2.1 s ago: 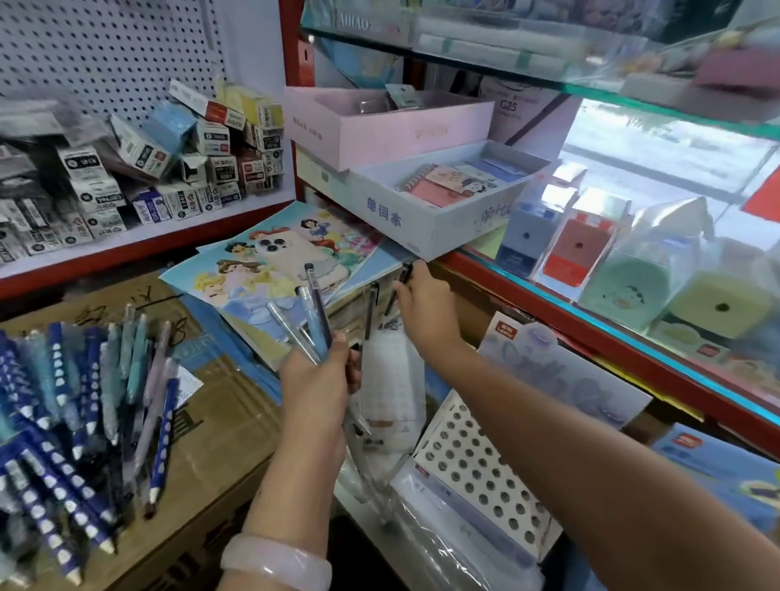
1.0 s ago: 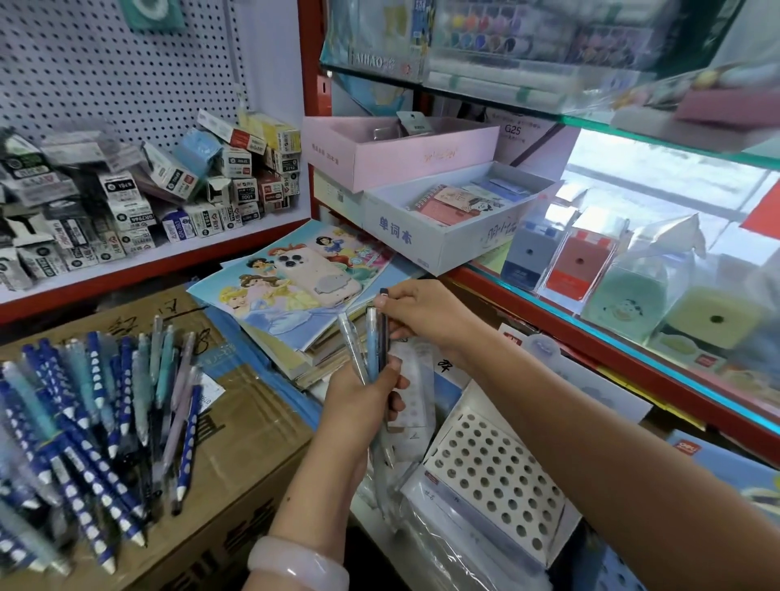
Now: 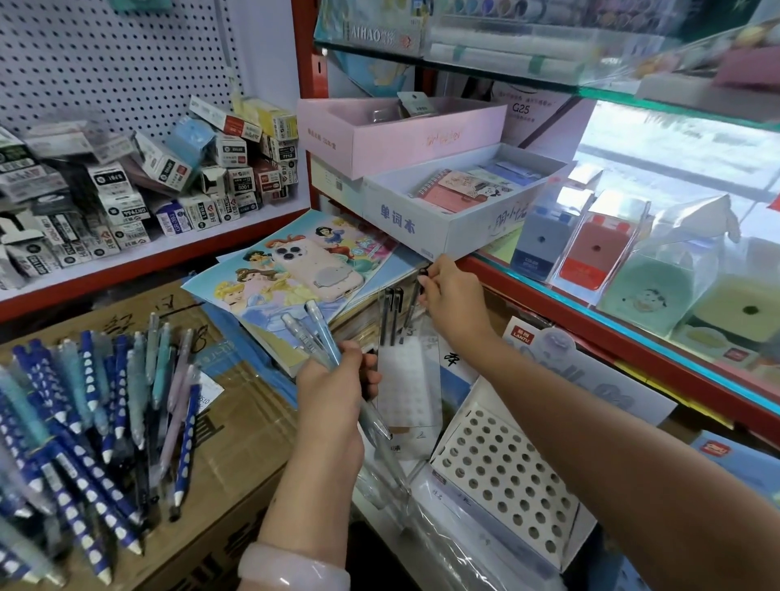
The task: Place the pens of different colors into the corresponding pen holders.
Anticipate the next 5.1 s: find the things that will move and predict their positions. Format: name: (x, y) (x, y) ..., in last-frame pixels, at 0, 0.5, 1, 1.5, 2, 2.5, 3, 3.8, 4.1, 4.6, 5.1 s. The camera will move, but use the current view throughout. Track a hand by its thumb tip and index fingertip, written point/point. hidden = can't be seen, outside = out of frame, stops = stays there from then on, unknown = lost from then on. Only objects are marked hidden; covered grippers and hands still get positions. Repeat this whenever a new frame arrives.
black gel pen: hidden (358, 360) (381, 373) (430, 295) (424, 314) stops
light blue pen: (327, 338) (334, 340) (356, 346) (332, 359) (327, 342) (348, 343) (390, 380) (524, 395) (505, 398) stops
pale green translucent pen: (340, 380) (364, 403) (377, 413) (353, 413) (346, 400) (358, 402) (373, 416) (381, 415) (377, 412) (403, 434) (437, 429)
pale gray translucent pen: hidden hidden hidden hidden hidden hidden hidden (368, 417) (365, 411) (374, 406) (405, 412)
left hand: (355, 343)/(360, 345) (378, 343)/(382, 325) (397, 360)/(409, 338) (363, 366)/(371, 364) (358, 352)/(366, 348) (378, 345)/(383, 351) (364, 332)/(395, 362) (379, 358)/(397, 362) (377, 348)/(395, 344) (399, 365)/(419, 364) (434, 375)/(445, 376)
right hand: (420, 273)/(427, 277) (416, 294)/(418, 295) (364, 306)/(355, 319) (471, 246)/(466, 249) (431, 287)/(436, 285) (423, 295)/(431, 291) (384, 328)/(382, 343) (521, 378)/(519, 385) (505, 382)/(502, 387) (484, 393)/(485, 417) (436, 415)/(430, 413)

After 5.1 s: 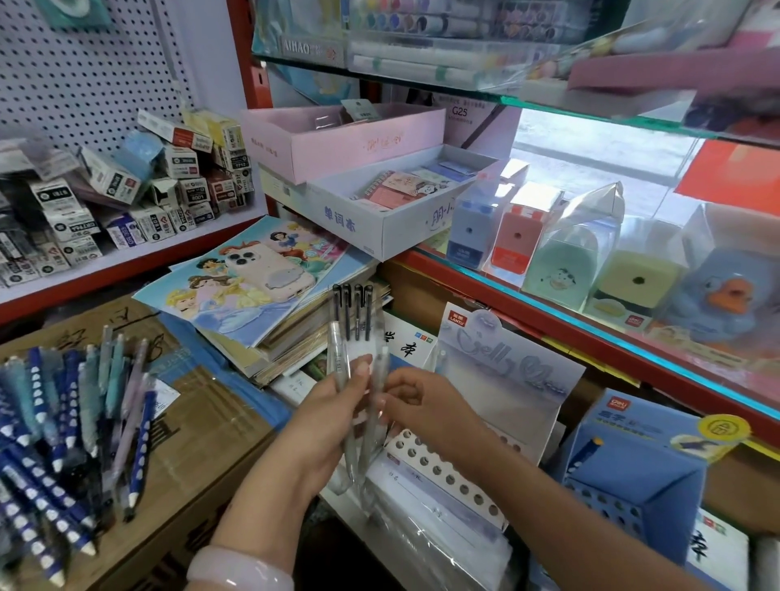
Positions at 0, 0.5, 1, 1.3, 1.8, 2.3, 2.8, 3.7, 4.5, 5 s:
pale green translucent pen: (374, 408) (468, 386) (461, 386) stops
pale gray translucent pen: (345, 396) (330, 409) (362, 409) (380, 425) (488, 385) (474, 394) hidden hidden hidden hidden
left hand: (369, 360)/(383, 361) (347, 371)/(354, 379) (369, 389)/(379, 382) (392, 404)/(390, 397) (371, 381)/(357, 348) (367, 385)/(353, 353) (307, 375)/(298, 343) outside outside outside
right hand: (374, 397)/(369, 395) (472, 383)/(470, 383) (460, 390)/(462, 403) (405, 373)/(394, 381) (500, 367)/(499, 365) (480, 381)/(475, 389) (408, 359)/(410, 361) outside (11, 380)/(17, 376) outside

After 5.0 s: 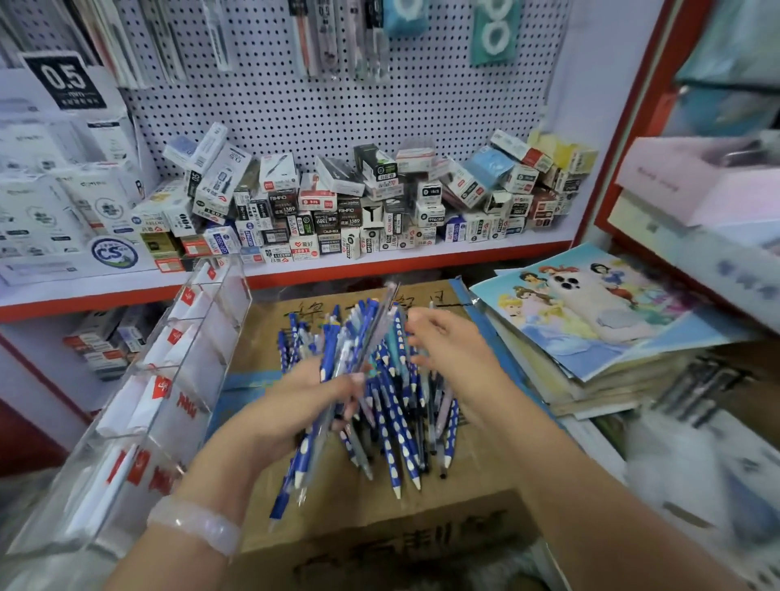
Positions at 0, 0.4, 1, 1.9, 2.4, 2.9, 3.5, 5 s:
black gel pen: (372, 331) (442, 339) (761, 352) (704, 380) (693, 390) (697, 394) stops
blue pencil with white dots: hidden hidden (570, 332) (630, 386) (675, 412) outside hidden hidden
pale pink translucent pen: hidden hidden (612, 353) (669, 409) (730, 407) outside hidden outside
blue pencil with white dots: hidden hidden (543, 333) (587, 384) (629, 404) (699, 462) hidden outside
blue pencil with white dots: (314, 408) (354, 436) (524, 374) (579, 436) (607, 453) (672, 500) hidden outside
left hand: (361, 378)/(365, 384) (417, 396)/(401, 421) (549, 308)/(562, 327) (606, 380)/(607, 391) (642, 398)/(651, 403) (725, 439)/(724, 445) outside outside
right hand: (410, 312)/(400, 312) (460, 312)/(442, 318) outside (722, 358)/(725, 367) (720, 357)/(718, 371) (735, 385)/(724, 409) unknown

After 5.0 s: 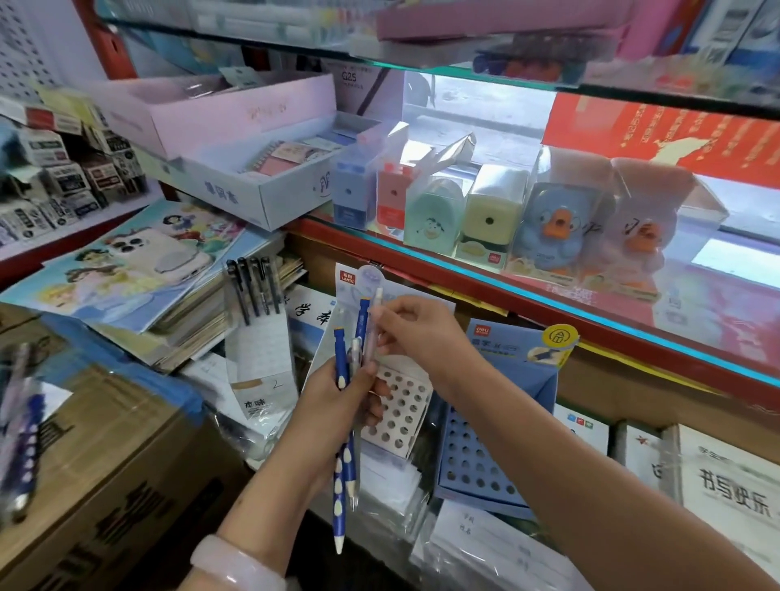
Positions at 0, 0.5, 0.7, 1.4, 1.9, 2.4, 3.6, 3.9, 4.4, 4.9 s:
pale pink translucent pen: (370, 335) (383, 328) (388, 337) (388, 348) stops
blue pencil with white dots: (356, 372) (267, 372) (261, 371) (281, 372) (331, 358) (492, 364) (494, 387) stops
pale green translucent pen: (355, 445) (282, 426) (280, 424) (292, 414) (312, 423) (311, 414) (333, 413) (339, 421) (379, 330) (363, 345)
blue pencil with white dots: (339, 481) (283, 462) (278, 466) (288, 469) (305, 492) (314, 486) (325, 488) (321, 498) (297, 469) (303, 446)
blue pencil with white dots: (345, 412) (263, 399) (257, 399) (270, 395) (299, 412) (299, 414) (314, 417) (319, 425) (267, 414) (277, 403)
left hand: (373, 360)/(383, 363) (278, 345)/(284, 356) (272, 341)/(278, 350) (291, 342)/(300, 351) (323, 354)/(340, 363) (316, 354)/(328, 363) (342, 367)/(354, 366) (357, 377)/(367, 377) (276, 370)/(285, 374) (282, 356)/(301, 363)
right hand: (374, 307)/(371, 321) (386, 308)/(388, 309) (394, 309)/(398, 310) (401, 335)/(401, 347) (338, 317)/(336, 334) (502, 333)/(500, 334) (445, 357)/(443, 363) (342, 359)/(337, 372) (388, 303)/(385, 304) (364, 314)/(367, 313)

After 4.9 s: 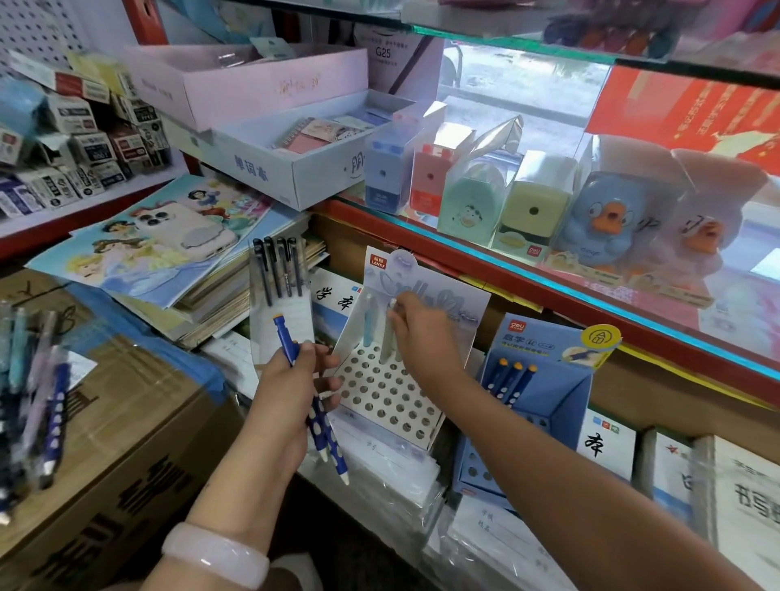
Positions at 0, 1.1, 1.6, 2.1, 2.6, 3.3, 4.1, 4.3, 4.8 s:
blue pencil with white dots: (328, 433) (371, 402) (395, 439) (516, 347) hidden hidden hidden hidden hidden
blue pencil with white dots: (302, 388) (332, 390) (360, 403) (347, 415) (450, 409) (451, 422) (547, 382) (540, 381) (538, 388)
left hand: (309, 340)/(328, 348) (347, 348)/(368, 330) (375, 359)/(396, 360) (368, 370)/(376, 375) (461, 402)/(471, 390) (470, 428)/(492, 405) (418, 407)/(422, 379) (427, 409)/(430, 381) (383, 388)/(399, 372)
right hand: (392, 302)/(394, 301) (370, 353)/(366, 363) (376, 396)/(377, 399) (538, 347)/(535, 345) (492, 425)/(513, 386) (459, 387)/(456, 393) (550, 367)/(561, 365) (541, 371)/(550, 365) (546, 404)/(549, 391)

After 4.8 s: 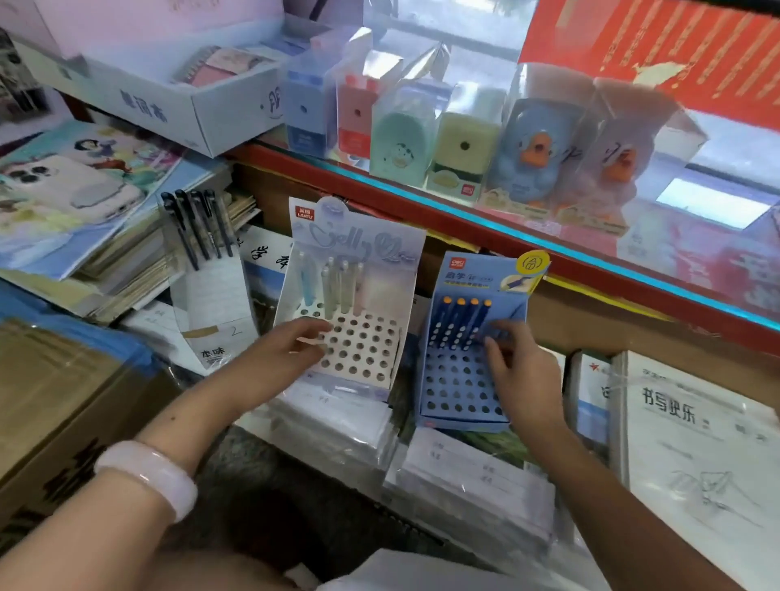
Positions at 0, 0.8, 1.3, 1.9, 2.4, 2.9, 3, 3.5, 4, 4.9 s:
blue pencil with white dots: hidden (386, 520) (386, 520) (376, 538) (326, 552) (283, 423) (304, 418) (391, 383) (534, 323) (490, 312)
left hand: (327, 340)/(343, 322) (337, 541)/(335, 479) outside/(289, 528) outside/(251, 547) outside/(255, 527) (269, 461)/(277, 464) (285, 441)/(292, 457) (393, 378)/(390, 405) (385, 355)/(407, 375) (384, 345)/(408, 370)
right hand: (487, 337)/(489, 325) (375, 559)/(371, 524) (366, 587)/(372, 527) (394, 542)/(394, 508) (340, 559)/(343, 562) (284, 409)/(286, 411) (317, 389)/(319, 393) (408, 367)/(398, 353) (530, 317)/(531, 329) (485, 296)/(490, 296)

